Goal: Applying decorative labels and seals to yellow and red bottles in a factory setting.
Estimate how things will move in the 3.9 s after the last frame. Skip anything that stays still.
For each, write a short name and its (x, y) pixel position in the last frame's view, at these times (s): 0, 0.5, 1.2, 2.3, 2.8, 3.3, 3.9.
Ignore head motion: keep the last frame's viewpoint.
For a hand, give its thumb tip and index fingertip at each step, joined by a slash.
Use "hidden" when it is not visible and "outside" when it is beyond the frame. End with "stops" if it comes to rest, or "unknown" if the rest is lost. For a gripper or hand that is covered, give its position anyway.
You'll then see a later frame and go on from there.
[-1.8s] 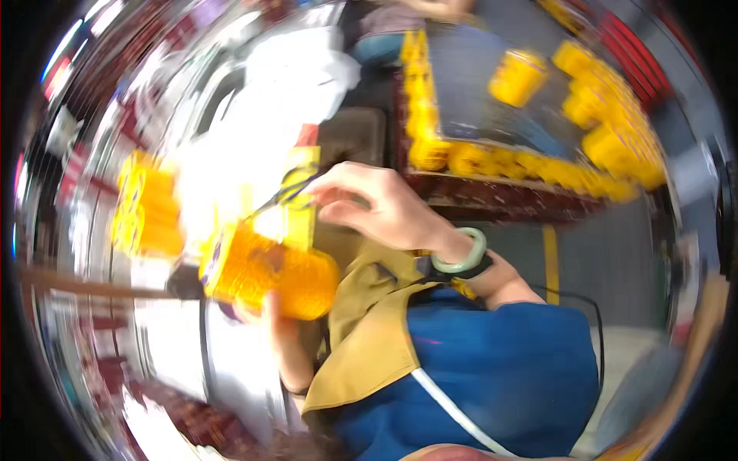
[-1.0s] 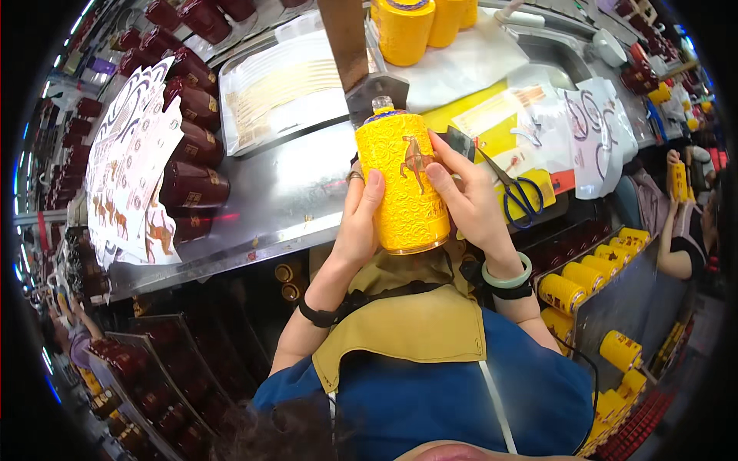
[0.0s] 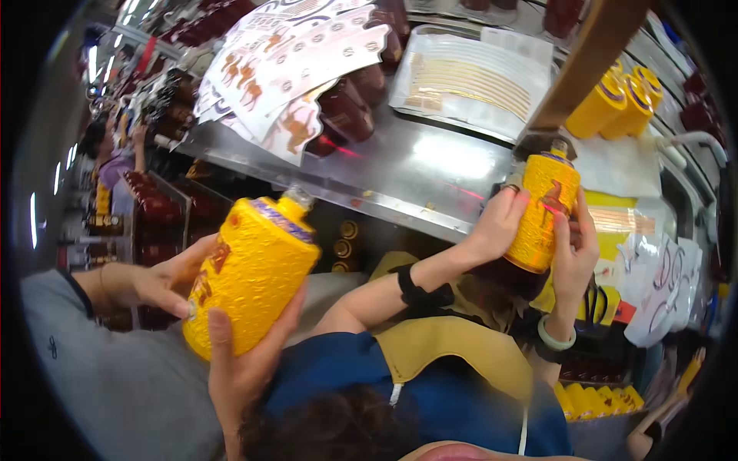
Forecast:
yellow embossed bottle: (542, 210) (544, 206) (528, 218) (533, 206) (527, 206) (531, 207) (534, 205)
left hand: (523, 193)/(522, 199) (479, 164)/(482, 146) (457, 148)/(474, 132) (474, 202)/(480, 178) (496, 263)/(498, 199) (504, 259)/(497, 194) (505, 252)/(498, 199)
right hand: (558, 215)/(577, 189) (565, 210)/(578, 182) (544, 229)/(560, 184) (508, 273)/(565, 220) (517, 260)/(558, 218) (517, 260)/(564, 224) (509, 289)/(569, 231)

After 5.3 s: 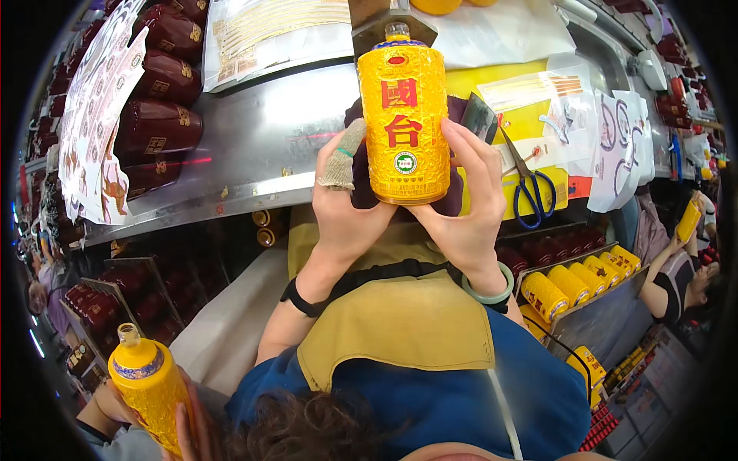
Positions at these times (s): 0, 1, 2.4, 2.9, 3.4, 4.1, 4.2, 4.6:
yellow embossed bottle: (404, 121) (408, 122) (442, 136) (353, 250) (348, 244) (386, 272) (381, 275) (334, 296)
left hand: (401, 180)/(362, 125) (400, 163)/(361, 79) (402, 126)/(380, 79) (257, 211)/(259, 184) (251, 182)/(264, 158) (283, 202)/(292, 170) (278, 207)/(285, 175) (232, 257)/(240, 233)
right hand: (410, 194)/(440, 130) (415, 195)/(430, 138) (447, 193)/(493, 112) (434, 303)/(387, 196) (405, 290)/(365, 224) (454, 290)/(405, 303) (450, 291)/(401, 305) (411, 303)/(342, 289)

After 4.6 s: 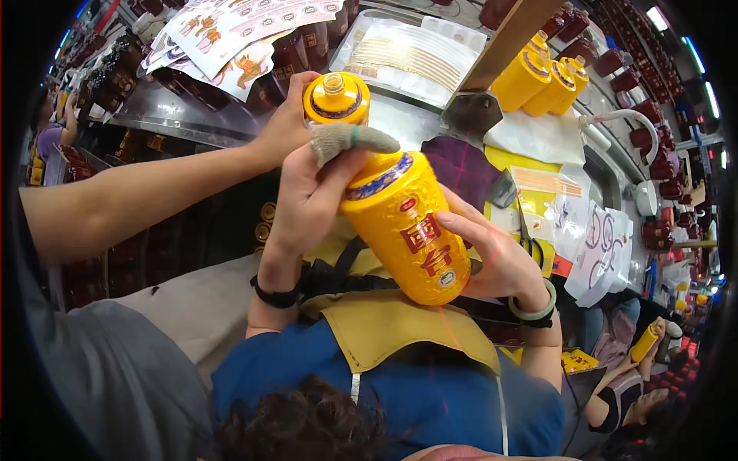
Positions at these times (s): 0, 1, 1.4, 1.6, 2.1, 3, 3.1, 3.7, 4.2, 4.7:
yellow embossed bottle: (406, 226) (233, 235) hidden hidden hidden hidden hidden hidden hidden hidden
yellow embossed bottle: (337, 104) (337, 104) (337, 104) (337, 104) (337, 104) (339, 105) (339, 106) (419, 125) (433, 138) (440, 145)
left hand: (358, 154)/(378, 142) (199, 228)/(202, 223) (323, 228)/(323, 214) (339, 234)/(344, 219) (316, 218)/(317, 206) (356, 149)/(309, 84) (350, 139)/(319, 84) (383, 75)/(415, 87) (413, 88)/(436, 103) (426, 98)/(444, 115)
right hand: (436, 280)/(419, 220) (361, 201)/(362, 159) (371, 195)/(380, 179) (372, 191)/(381, 174) (374, 193)/(379, 172) (401, 191)/(405, 170) (406, 190)/(411, 169) (414, 211)/(449, 141) (439, 188)/(462, 150) (439, 185)/(453, 150)

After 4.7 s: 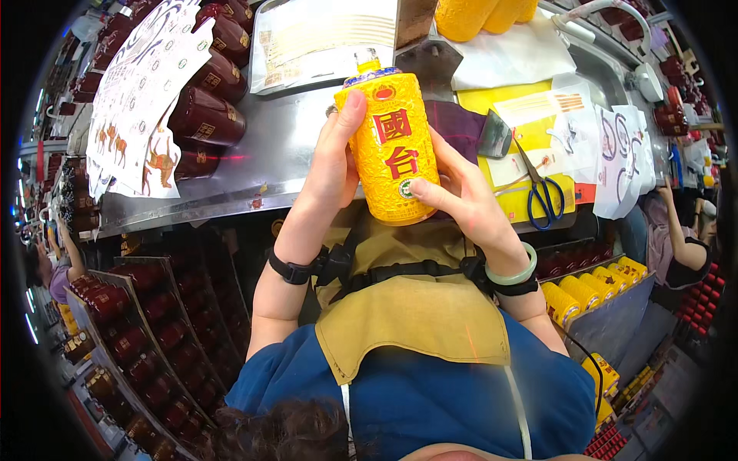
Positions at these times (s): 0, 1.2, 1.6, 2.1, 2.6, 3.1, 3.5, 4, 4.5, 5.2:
yellow embossed bottle: (390, 144) (389, 151) (384, 148) (385, 145) (382, 143) (407, 139) (460, 136) (470, 150) (431, 155) (441, 126)
left hand: (349, 91)/(386, 90) (347, 106)/(379, 97) (334, 92)/(385, 88) (326, 84)/(380, 81) (314, 87)/(375, 82) (331, 80)/(378, 75) (254, 94)/(370, 79) (269, 100)/(399, 95) (400, 120)/(422, 115) (400, 108)/(406, 101)
right hand: (410, 186)/(415, 124) (413, 207)/(422, 133) (427, 185)/(422, 132) (424, 244)/(437, 130) (477, 183)/(446, 115) (411, 194)/(442, 101) (523, 134)/(429, 118) (534, 143)/(427, 134) (454, 174)/(459, 126) (466, 163)/(486, 119)

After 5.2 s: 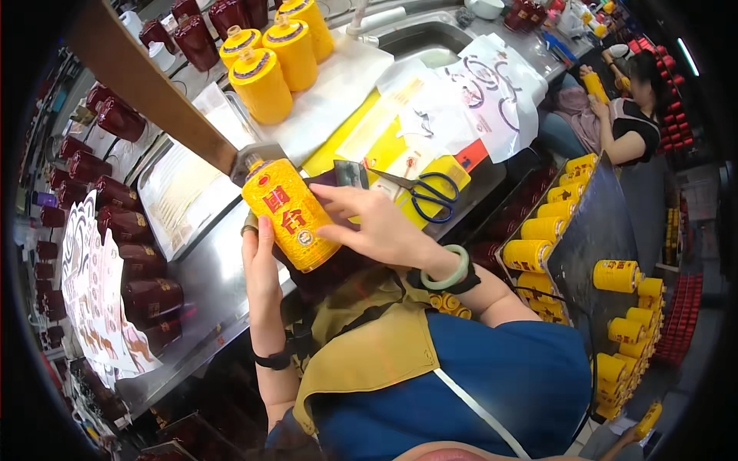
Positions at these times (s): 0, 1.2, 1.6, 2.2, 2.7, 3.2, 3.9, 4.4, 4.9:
blue-handled scissors: (420, 190) (384, 155) (388, 153) (370, 137) (385, 137) (420, 140) (461, 142) (434, 186) (423, 189)
right hand: (320, 231)/(314, 184) (372, 181)/(388, 170) (378, 175)/(389, 165) (377, 159)/(384, 142) (388, 152)/(395, 144) (410, 161)/(421, 152) (457, 153)/(469, 155) (450, 195)/(448, 175) (440, 197)/(437, 181)

